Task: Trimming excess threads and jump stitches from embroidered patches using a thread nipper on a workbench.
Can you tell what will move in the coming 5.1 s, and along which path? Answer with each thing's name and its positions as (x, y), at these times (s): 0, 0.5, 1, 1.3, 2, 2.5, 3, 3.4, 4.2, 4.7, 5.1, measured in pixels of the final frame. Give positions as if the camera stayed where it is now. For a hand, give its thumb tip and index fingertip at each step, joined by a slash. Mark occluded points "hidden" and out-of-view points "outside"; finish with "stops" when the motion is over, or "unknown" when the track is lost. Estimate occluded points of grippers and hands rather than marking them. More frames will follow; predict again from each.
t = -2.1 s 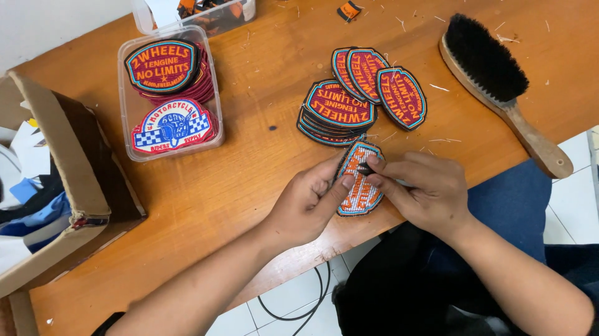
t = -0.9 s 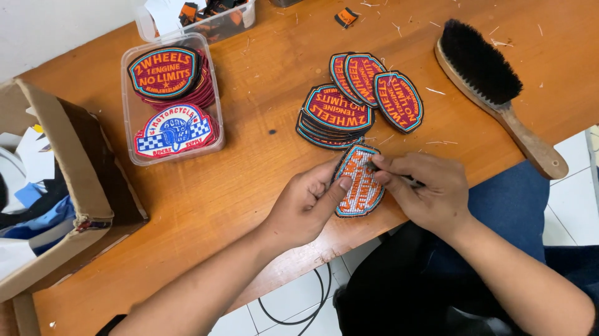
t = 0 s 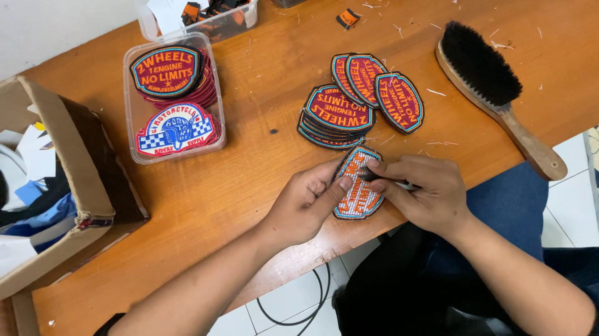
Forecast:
embroidered patch with orange and white back: (358, 184) (360, 185) (371, 188) (371, 189) (371, 187) (375, 162) (370, 181) (366, 191) (366, 199) (374, 203) (371, 205)
black thread nipper: (385, 180) (404, 168) (417, 160) (418, 161) (420, 160) (446, 150) (379, 183) (379, 188) (373, 191) (410, 179) (384, 189)
left hand: (354, 174)/(374, 151) (347, 173)/(370, 156) (364, 207)/(374, 171) (358, 205)/(375, 166) (358, 206)/(372, 164) (351, 184)/(351, 174) (345, 178)/(350, 176) (348, 182)/(355, 181) (351, 186)/(356, 184) (354, 185)/(360, 185) (353, 186)/(361, 182)
right hand: (373, 177)/(368, 167) (371, 176)/(377, 160) (398, 150)/(396, 163) (398, 148)/(395, 167) (399, 150)/(397, 165) (434, 145)/(441, 126) (375, 185)/(373, 166) (377, 191)/(376, 173) (375, 193)/(371, 186) (392, 177)/(390, 164) (378, 188)/(376, 180)

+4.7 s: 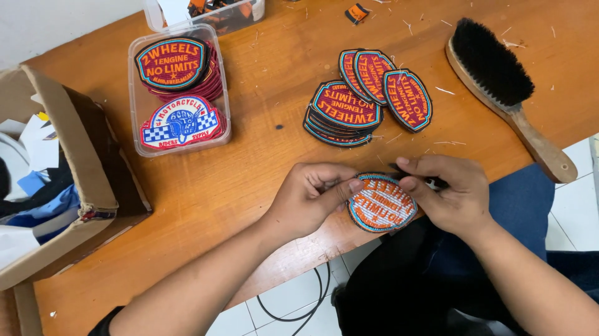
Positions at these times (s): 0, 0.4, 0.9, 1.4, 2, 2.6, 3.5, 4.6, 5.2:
embroidered patch with orange and white back: (382, 202) (379, 204) (380, 197) (381, 187) (378, 191) (378, 187) (376, 183) (376, 185) (377, 189)
black thread nipper: (419, 178) (393, 188) (419, 182) (429, 170) (388, 185) (387, 183) (377, 188) (378, 190) (377, 193)
left hand: (363, 183)/(369, 183) (361, 183)/(370, 180) (357, 180)/(366, 175) (375, 202)/(376, 175) (374, 200)/(379, 176) (372, 198)/(378, 177) (373, 199)/(377, 187) (377, 204)/(380, 199) (377, 204)/(381, 201)
right hand: (402, 175)/(400, 162) (386, 186)/(385, 178) (383, 201)/(393, 166) (409, 173)/(414, 153) (385, 181)/(382, 167) (385, 182)/(383, 168) (382, 191)/(374, 181) (382, 195)/(375, 181) (385, 192)/(373, 188)

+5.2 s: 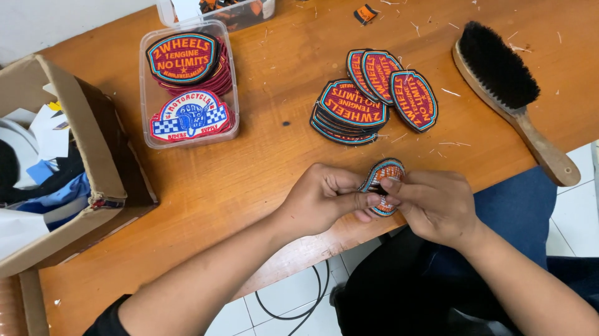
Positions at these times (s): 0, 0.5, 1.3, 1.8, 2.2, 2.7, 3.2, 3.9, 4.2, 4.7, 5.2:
black thread nipper: (384, 191) (381, 187) (393, 182) (400, 185) (399, 184) (402, 180) (394, 180) (394, 187) stops
left hand: (383, 203)/(387, 199) (380, 197)/(381, 203) (369, 173)/(369, 200) (365, 177)/(363, 205) (372, 177)/(369, 208) (369, 171)/(380, 191) (368, 174)/(377, 192) (372, 179)/(375, 202) (373, 179)/(374, 198) (364, 178)/(367, 203) (363, 181)/(369, 201)
right hand: (391, 191)/(380, 186) (387, 192)/(379, 182) (388, 182)/(385, 172) (395, 182)/(388, 173) (393, 182)/(387, 173) (396, 185)/(398, 166) (390, 182)/(395, 167) (388, 188)/(399, 177) (391, 190)/(398, 183) (394, 192)/(400, 177) (391, 193)/(396, 182)

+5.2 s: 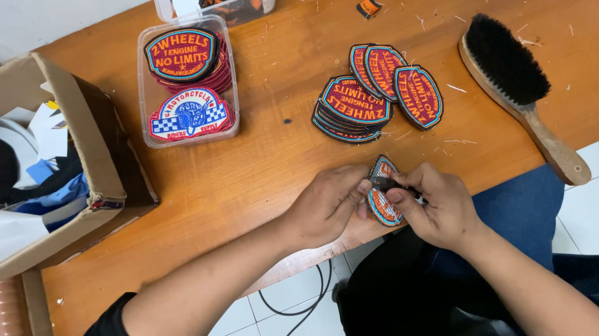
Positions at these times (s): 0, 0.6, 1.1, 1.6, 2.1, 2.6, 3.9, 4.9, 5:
embroidered patch with orange and white back: (385, 190) (385, 191) (388, 189) (380, 191) (385, 185) (370, 161) (365, 191) (360, 191) (360, 192)
black thread nipper: (395, 187) (396, 185) (418, 184) (415, 180) (423, 169) (436, 158) (420, 174) (409, 187) (409, 187)
left hand: (366, 180)/(372, 200) (367, 179)/(374, 199) (368, 176)/(371, 199) (376, 184)/(369, 166) (363, 172)/(371, 155) (362, 162)/(360, 149) (380, 195)/(381, 153) (379, 188)/(383, 175) (381, 190)/(384, 177)
right hand: (395, 191)/(399, 180) (398, 185)/(400, 183) (386, 200)/(396, 156) (395, 183)/(398, 184) (406, 172)/(402, 174) (415, 158)/(411, 161) (395, 178)/(398, 169) (399, 182)/(400, 171) (398, 182)/(399, 171)

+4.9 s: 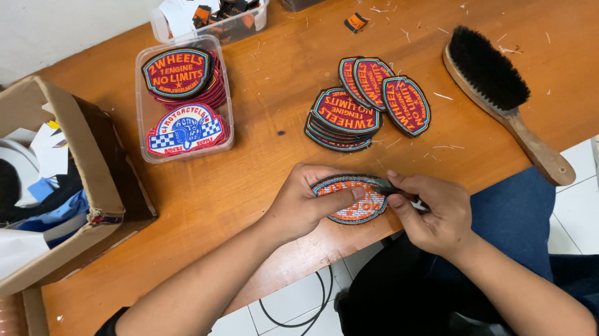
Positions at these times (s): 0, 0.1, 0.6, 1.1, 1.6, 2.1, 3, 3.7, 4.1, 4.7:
embroidered patch with orange and white back: (351, 199) (351, 200) (350, 198) (350, 198) (351, 200) (353, 201) (358, 195) (354, 184) (357, 198) (342, 177)
black thread nipper: (399, 193) (398, 193) (401, 191) (400, 190) (397, 191) (399, 190) (429, 162) (410, 181) (393, 169) (366, 176)
left hand: (368, 195)/(372, 182) (371, 197)/(373, 184) (369, 194)/(374, 179) (370, 191)/(373, 176) (364, 195)/(369, 181) (370, 195)/(375, 179) (358, 177)/(369, 176) (367, 184)/(370, 166) (359, 195)/(353, 197) (345, 168)/(354, 163)
right hand: (389, 188)/(390, 178) (388, 189)/(389, 178) (392, 187)/(388, 179) (393, 184)/(387, 179) (389, 189)/(389, 181) (393, 187)/(389, 179) (410, 154)/(401, 162) (391, 180)/(385, 188) (375, 173)/(375, 170) (373, 180)/(365, 155)

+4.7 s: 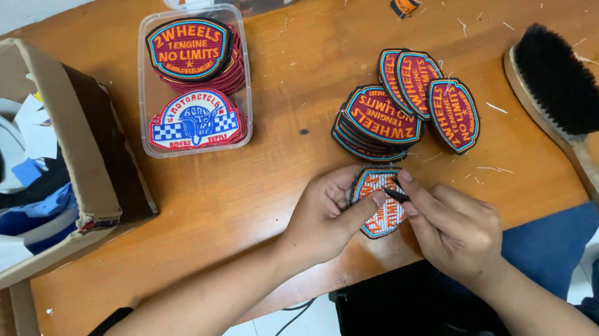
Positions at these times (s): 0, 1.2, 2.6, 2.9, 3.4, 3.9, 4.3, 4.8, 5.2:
black thread nipper: (402, 199) (416, 199) (414, 194) (417, 194) (402, 194) (432, 192) (407, 199) (402, 196) (412, 199)
right hand: (410, 203)/(404, 175) (410, 207)/(414, 185) (416, 198)/(415, 181) (417, 201)/(420, 182) (407, 207)/(405, 192) (430, 198)/(429, 183) (404, 209)/(406, 186) (407, 206)/(404, 195) (415, 206)/(408, 197)

